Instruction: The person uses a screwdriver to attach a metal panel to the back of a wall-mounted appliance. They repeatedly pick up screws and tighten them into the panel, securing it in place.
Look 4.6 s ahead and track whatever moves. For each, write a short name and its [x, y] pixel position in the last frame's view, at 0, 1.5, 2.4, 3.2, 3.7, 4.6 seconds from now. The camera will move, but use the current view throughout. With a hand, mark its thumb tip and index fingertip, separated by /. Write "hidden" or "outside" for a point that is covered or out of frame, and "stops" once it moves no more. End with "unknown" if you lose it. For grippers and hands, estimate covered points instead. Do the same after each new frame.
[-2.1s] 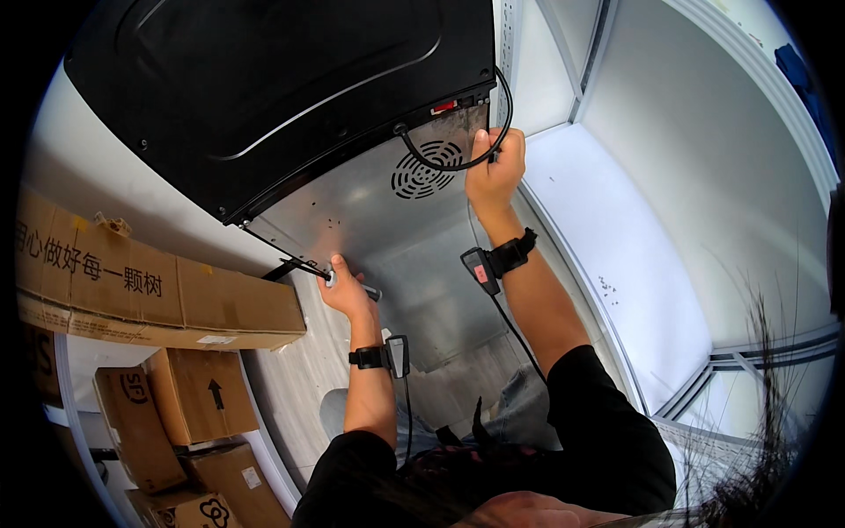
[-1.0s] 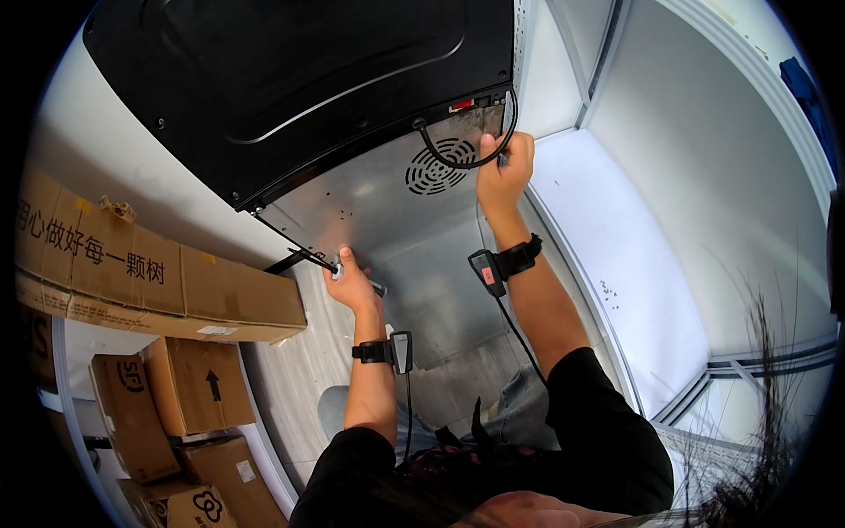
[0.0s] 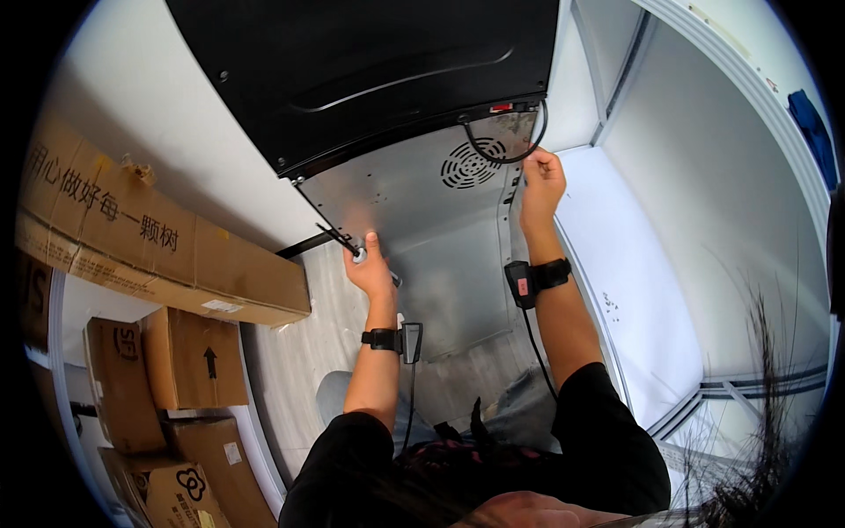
gray and white screwdriver: [360, 255] [533, 247] [552, 220] [553, 214] stops
left hand: [370, 231]/[359, 232] [532, 232]/[542, 236] [516, 155]/[528, 153] [518, 155]/[528, 151] [521, 153]/[529, 151] [529, 156]/[540, 162]
right hand: [526, 155]/[529, 155] [536, 292]/[552, 259] [556, 261]/[572, 244] [559, 255]/[575, 239] [564, 259]/[587, 242] [569, 251]/[604, 242]

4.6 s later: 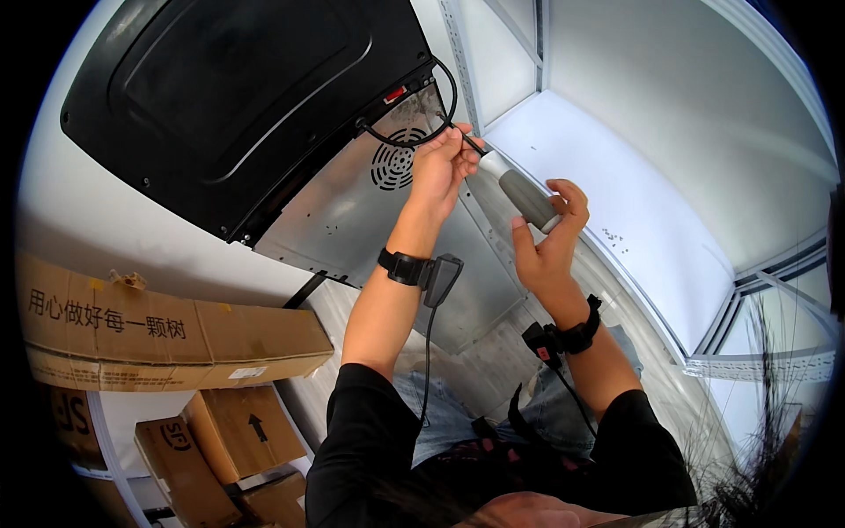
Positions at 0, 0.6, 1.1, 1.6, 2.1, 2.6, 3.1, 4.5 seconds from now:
gray and white screwdriver: [499, 166] [499, 164] [500, 161] [498, 161] [497, 157] [499, 162] [513, 171] [637, 181]
left hand: [456, 127]/[471, 128] [459, 126]/[476, 131] [463, 127]/[480, 132] [463, 124]/[480, 131] [462, 123]/[478, 130] [465, 126]/[473, 121] [471, 133]/[478, 124] [611, 243]/[613, 240]
right hand: [524, 205]/[559, 181] [518, 213]/[543, 186] [518, 209]/[543, 181] [518, 201]/[550, 172] [521, 196]/[551, 166] [521, 198]/[541, 179] [549, 196]/[560, 187] [643, 197]/[645, 197]

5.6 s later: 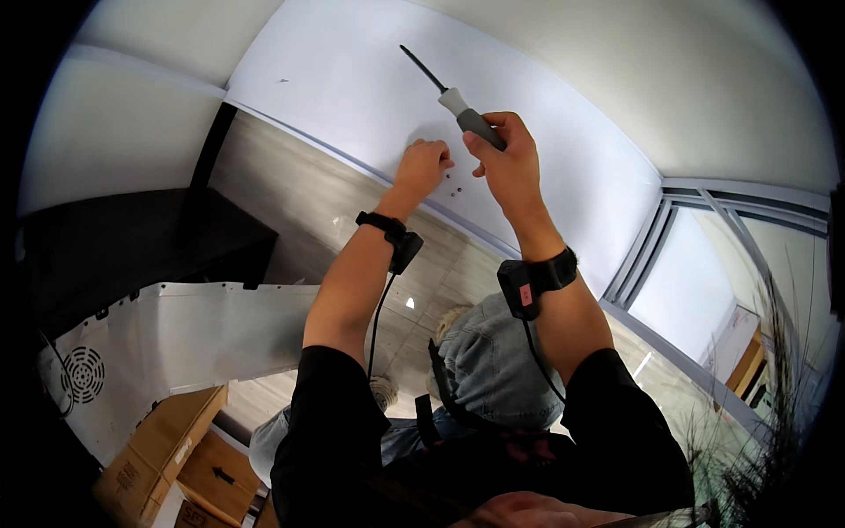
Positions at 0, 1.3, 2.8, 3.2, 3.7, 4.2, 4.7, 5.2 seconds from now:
gray and white screwdriver: [456, 104] [232, 345] [176, 443] [104, 432] [82, 434] stops
small screw: hidden [185, 356] [114, 409] hidden hidden hidden hidden hidden
left hand: [448, 162]/[442, 160] [181, 358]/[182, 357] [160, 400]/[163, 391] [176, 360]/[191, 356] [178, 357]/[185, 357] [181, 352]/[178, 358] stops
right hand: [469, 134]/[481, 125] [255, 352]/[242, 331] [198, 463]/[181, 442] [133, 458]/[110, 426] [105, 455]/[85, 424] stops

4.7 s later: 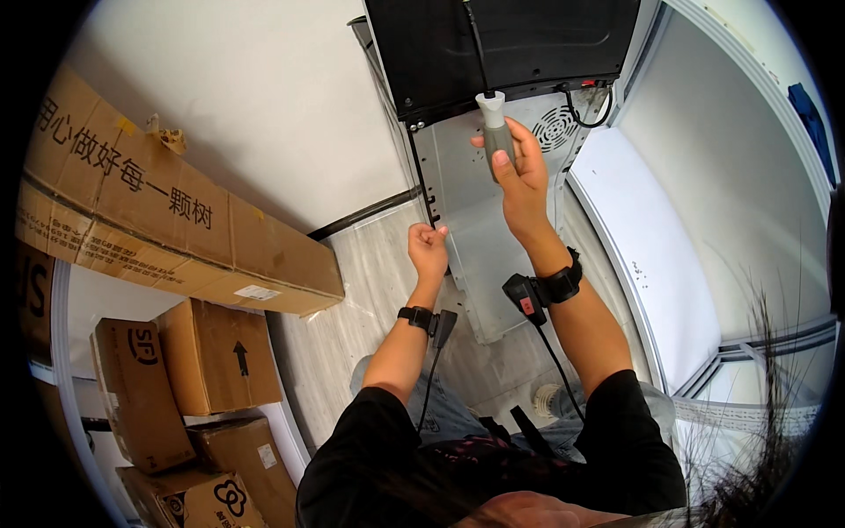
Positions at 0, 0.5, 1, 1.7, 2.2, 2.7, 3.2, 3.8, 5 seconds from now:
gray and white screwdriver: [492, 111] [495, 109] [495, 112] [496, 114] [488, 240] [488, 234] [484, 232] [480, 223] [477, 214]
vented metal panel: [481, 211] [483, 210] [484, 209] [482, 209] [500, 197] [501, 194] [500, 193] [499, 189] [503, 186]
right hand: [497, 150]/[497, 118] [499, 149]/[498, 119] [500, 154]/[499, 123] [501, 155]/[502, 125] [504, 275]/[509, 249] [502, 270]/[509, 246] [499, 270]/[505, 246] [495, 278]/[510, 259] [496, 273]/[526, 243]

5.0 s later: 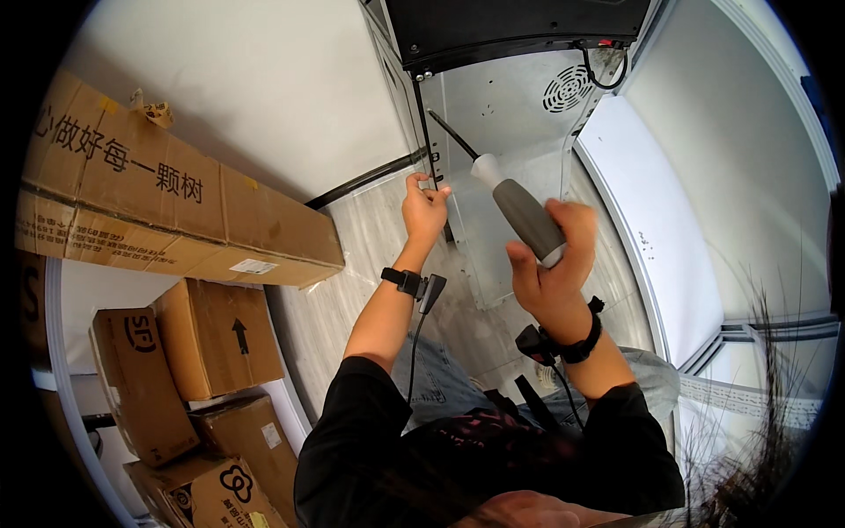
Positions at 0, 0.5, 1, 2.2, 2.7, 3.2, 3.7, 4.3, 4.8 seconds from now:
gray and white screwdriver: [491, 173] [497, 167] [520, 169] [692, 188] [667, 206] [675, 202] [652, 199] [611, 208] [604, 204]
vented metal panel: [510, 148] [513, 147] [503, 163] [484, 156] stops
left hand: [446, 190]/[427, 181] [446, 189]/[427, 181] [447, 189]/[428, 181] [504, 214]/[496, 214] [623, 242]/[622, 236] [626, 253]/[626, 248] [592, 235]/[592, 235] [548, 173]/[556, 177] [544, 159]/[551, 166]
right hand: [511, 238]/[547, 205] [513, 226]/[553, 200] [542, 229]/[587, 207] [713, 216]/[709, 215] [678, 224]/[672, 217] [683, 220]/[678, 212] [667, 214]/[660, 207] [627, 221]/[624, 213] [621, 219]/[618, 211]

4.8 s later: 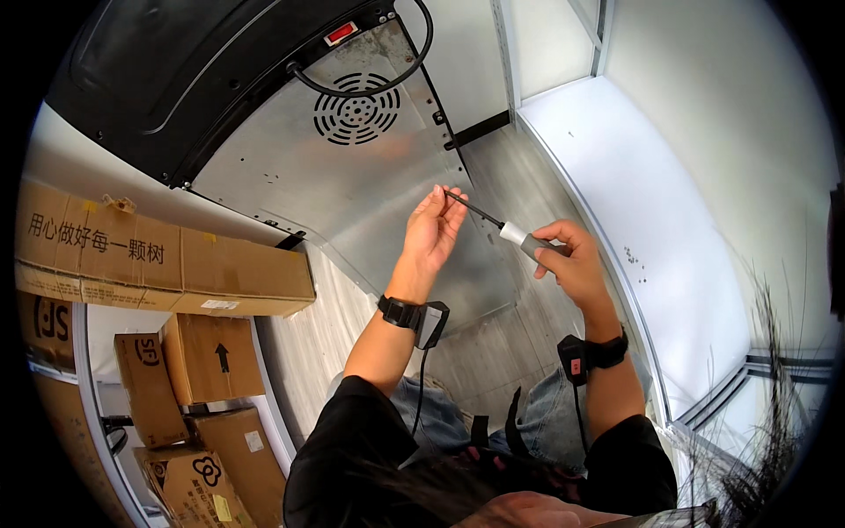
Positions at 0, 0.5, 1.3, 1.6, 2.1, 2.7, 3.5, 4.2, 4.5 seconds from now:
gray and white screwdriver: [512, 234] [510, 232] [499, 181] [487, 180] [480, 178] [479, 174] [476, 169] stops
small screw: [442, 190] [446, 187] [437, 114] [432, 103] [428, 102] stops
left hand: [435, 186]/[446, 191] [439, 180]/[449, 188] [433, 113]/[446, 116] [431, 108]/[445, 107] [428, 113]/[441, 106] [425, 109]/[438, 104] [438, 117]/[451, 120] [444, 117]/[460, 123] [444, 117]/[457, 123]
right hand: [541, 252]/[538, 241] [536, 249]/[533, 235] [523, 230]/[534, 215] [498, 231]/[508, 218] [489, 231]/[498, 218] [488, 226]/[499, 212] [489, 224]/[520, 189] [492, 224]/[524, 180] [481, 222]/[531, 175]

